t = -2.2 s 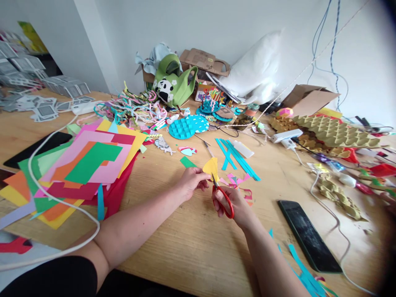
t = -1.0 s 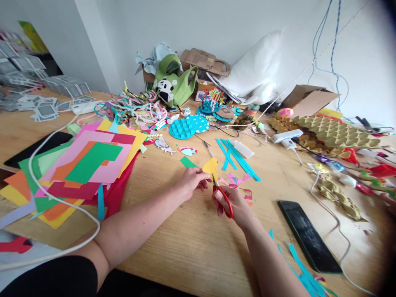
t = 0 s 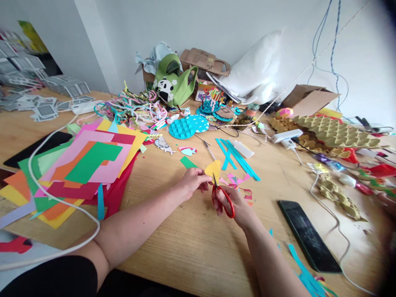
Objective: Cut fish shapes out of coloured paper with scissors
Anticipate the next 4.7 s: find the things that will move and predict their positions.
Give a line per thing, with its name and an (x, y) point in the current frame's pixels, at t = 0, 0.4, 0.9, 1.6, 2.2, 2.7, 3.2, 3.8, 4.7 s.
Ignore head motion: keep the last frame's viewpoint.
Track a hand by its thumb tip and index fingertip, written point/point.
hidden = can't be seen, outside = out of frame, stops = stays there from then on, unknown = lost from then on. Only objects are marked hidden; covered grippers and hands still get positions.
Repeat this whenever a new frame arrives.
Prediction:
small yellow paper piece: (213, 169) (213, 169) (214, 170) (215, 170) (209, 174) stops
left hand: (213, 180)/(211, 181) (213, 180)/(212, 181) (213, 180)/(212, 181) (214, 175)/(210, 178) (211, 171)/(205, 172) (215, 178)/(212, 175) (217, 179)/(213, 176) stops
right hand: (211, 192)/(217, 201) (211, 193)/(217, 202) (210, 193)/(217, 201) (211, 192)/(217, 203) (213, 194)/(218, 204) (221, 188)/(218, 205) stops

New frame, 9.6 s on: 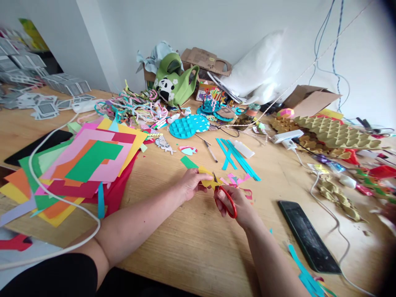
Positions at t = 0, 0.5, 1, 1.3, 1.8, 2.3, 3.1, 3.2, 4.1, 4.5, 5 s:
right hand: (214, 190)/(219, 202) (213, 191)/(219, 202) (212, 192)/(218, 202) (214, 191)/(218, 202) (214, 193)/(217, 202) (213, 194)/(217, 202) stops

